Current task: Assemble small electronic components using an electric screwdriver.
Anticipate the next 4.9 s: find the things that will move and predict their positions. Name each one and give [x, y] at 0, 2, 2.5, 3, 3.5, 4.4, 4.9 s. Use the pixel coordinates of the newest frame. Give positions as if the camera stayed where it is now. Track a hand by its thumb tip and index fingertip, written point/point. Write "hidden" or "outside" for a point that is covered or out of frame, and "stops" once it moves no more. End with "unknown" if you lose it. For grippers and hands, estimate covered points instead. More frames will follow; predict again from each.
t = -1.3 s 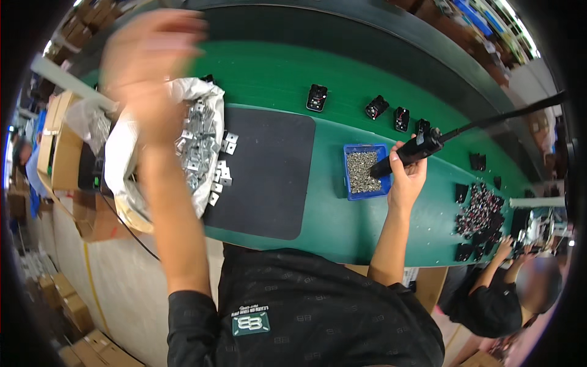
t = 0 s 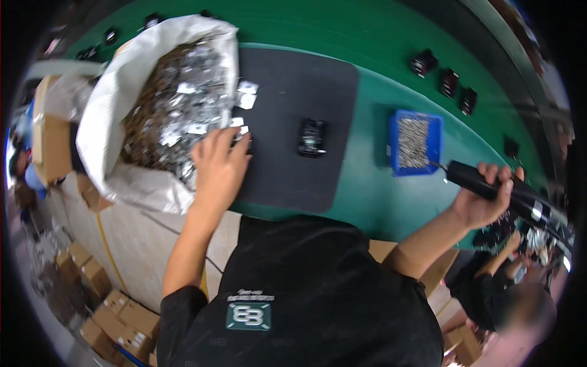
black electric screwdriver: [500, 191] [489, 199] [497, 216] [483, 250] [455, 268] [419, 198] [392, 160]
small silver screw: hidden hidden hidden [399, 193] [360, 194] [314, 145] [306, 130]
left hand: [244, 160]/[245, 137] [403, 171]/[410, 154] [411, 168]/[415, 160] [399, 198]/[401, 184] [361, 203]/[360, 188] [312, 170]/[312, 108] [321, 167]/[323, 119]
right hand: [507, 187]/[517, 170] [499, 211]/[517, 181] [504, 234]/[524, 208] [492, 289]/[525, 256] [463, 317]/[511, 278] [425, 226]/[466, 186] [372, 158]/[411, 136]

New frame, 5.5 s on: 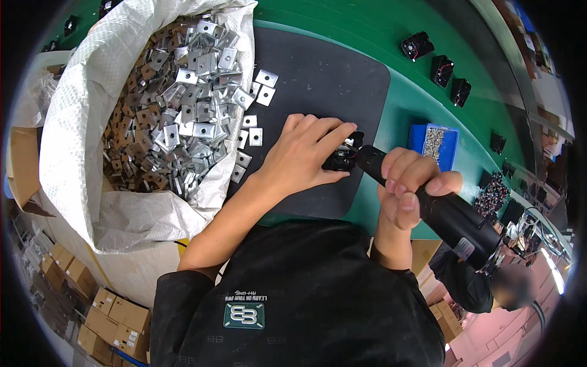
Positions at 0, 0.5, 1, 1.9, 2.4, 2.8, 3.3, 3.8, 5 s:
black electric screwdriver: [429, 200] [451, 221] [494, 207] [493, 195] [482, 191] [486, 200] [485, 198] [486, 202] [493, 221]
black plastic housing: [344, 151] [352, 152] [356, 7] [378, 9] stops
black plastic housing: [416, 46] [416, 46] [416, 46] [350, 142] [355, 143] stops
square metal plate: [346, 145] [355, 145] [385, 11] [376, 5] stops
square metal plate: [256, 137] [256, 137] [256, 137] [256, 137] [256, 137] [273, 137] [296, 154] [334, 147] [355, 138]
left hand: [341, 173]/[354, 127] [342, 169]/[356, 124] [350, 27]/outside [347, 165]/[366, 109] [270, 195]/[272, 158] [291, 196]/[291, 161] [285, 162]/[286, 150] [323, 154]/[320, 144] [423, 173]/[428, 164]
right hand: [405, 197]/[436, 184] [436, 229]/[488, 199] [490, 198]/[507, 181] [498, 192]/[513, 179] [495, 196]/[506, 188] [496, 205]/[508, 193] [494, 202]/[508, 187] [494, 204]/[508, 189] [498, 227]/[517, 208]

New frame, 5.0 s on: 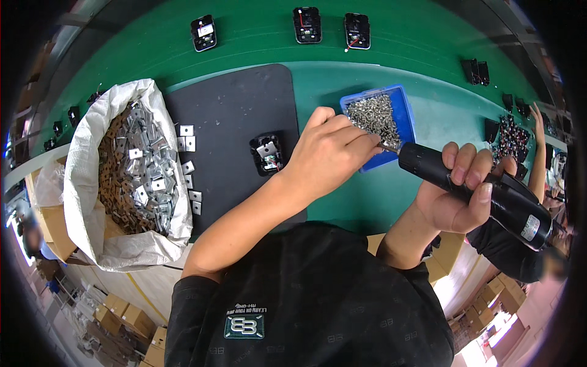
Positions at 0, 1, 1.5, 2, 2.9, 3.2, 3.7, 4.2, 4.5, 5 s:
black electric screwdriver: [477, 190] [439, 252] [383, 281] [348, 267] [323, 180] [305, 187] [332, 191] [462, 196] [460, 171] [453, 142]
black plastic housing: [267, 154] [267, 154] [267, 154] [267, 154] [278, 154] [279, 154] [282, 143] [229, 34] [216, 33] [216, 33]
black plastic housing: [307, 25] [307, 25] [307, 25] [307, 25] [307, 25] [307, 25] [307, 25] [307, 25] [263, 27] [259, 113]
square metal plate: [267, 150] [267, 150] [267, 150] [267, 150] [280, 147] [282, 145] [284, 136] [228, 31] [225, 31] [218, 31]
small silver screw: hidden [335, 193] [293, 204] [247, 201] [241, 157] hidden hidden hidden hidden hidden
left hand: [372, 155]/[372, 142] [326, 201]/[335, 186] [289, 208]/[297, 194] [281, 208]/[282, 174] [277, 177]/[267, 131] [279, 178]/[268, 130] [277, 166]/[265, 120] [233, 55]/[213, 10] [261, 45]/[258, 12] [262, 140]/[246, 119]
right hand: [486, 197]/[516, 156] [461, 308]/[512, 263] [385, 347]/[450, 328] [355, 332]/[412, 325] [310, 187]/[349, 136] [291, 198]/[320, 166] [318, 202]/[371, 137] [462, 187]/[491, 164] [450, 152]/[482, 138] [443, 120]/[471, 108]

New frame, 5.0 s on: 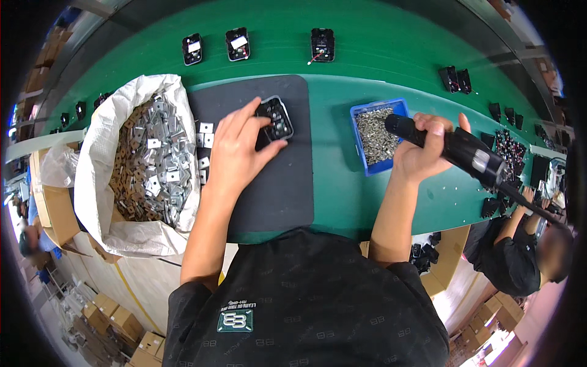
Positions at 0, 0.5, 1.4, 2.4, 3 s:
black electric screwdriver: [448, 145] [459, 161] [449, 157] [438, 149] [425, 152]
black plastic housing: [275, 119] [275, 164] stops
square metal plate: hidden hidden [247, 163] [251, 168] [266, 173]
left hand: [277, 143]/[265, 122] [260, 173]/[243, 143] [252, 169]/[242, 160] [252, 174]/[247, 167] [263, 178]/[260, 172]
right hand: [438, 125]/[463, 115] [461, 152]/[484, 135] [466, 150]/[477, 134] [463, 142]/[479, 126] [461, 141]/[478, 125]

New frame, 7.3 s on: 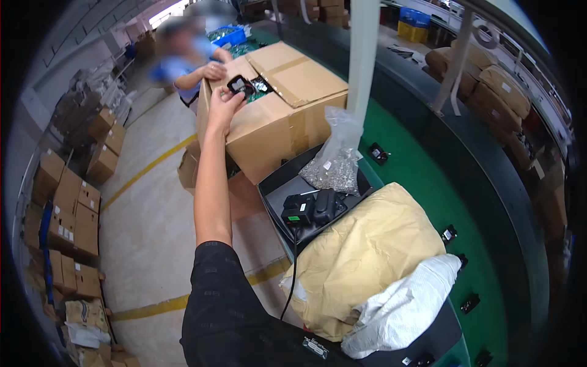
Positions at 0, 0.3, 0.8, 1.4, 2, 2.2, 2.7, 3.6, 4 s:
black housing with dangling circuit board: [240, 87] [270, 94] [429, 328] outside outside outside outside outside outside
left hand: [243, 95]/[231, 89] [277, 102]/[261, 74] [410, 327]/[443, 286] outside/[447, 363] outside/[443, 363] outside/[440, 363] outside outside outside

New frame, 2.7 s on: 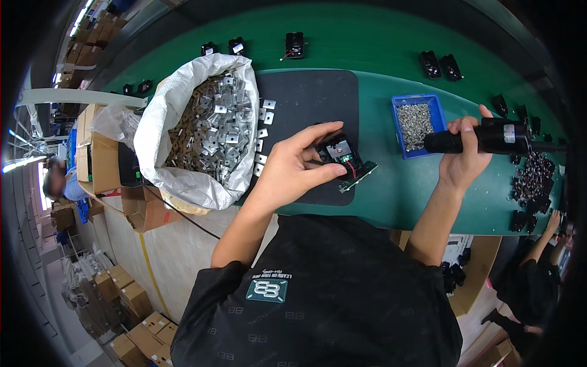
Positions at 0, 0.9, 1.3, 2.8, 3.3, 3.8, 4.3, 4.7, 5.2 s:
black electric screwdriver: [479, 139] [504, 116] [482, 142] [437, 152] [448, 161] [443, 159] [426, 146] [385, 124] [373, 118]
black housing with dangling circuit board: [338, 155] [456, 173] [433, 134] [433, 134] [433, 134] [433, 134] hidden hidden hidden
square metal plate: [305, 155] [305, 155] [305, 155] [308, 156] [328, 132] [330, 137] [326, 135] [331, 134] [331, 135]
small silver screw: hidden hidden [398, 147] [354, 153] [366, 155] [364, 151] [348, 142] [316, 119] hidden
left hand: [341, 170]/[338, 127] [445, 196]/[453, 163] [378, 185]/[369, 174] [308, 167]/[302, 153] [322, 139]/[318, 131] [323, 144]/[321, 137] [325, 142]/[324, 120] [332, 162]/[326, 119] [333, 162]/[329, 120]
right hand: [463, 122]/[478, 105] [491, 106]/[497, 80] [495, 141]/[499, 94] [447, 171]/[462, 124] [451, 176]/[469, 132] [442, 177]/[460, 135] [425, 162]/[446, 117] [373, 132]/[403, 100] [357, 127]/[385, 95]

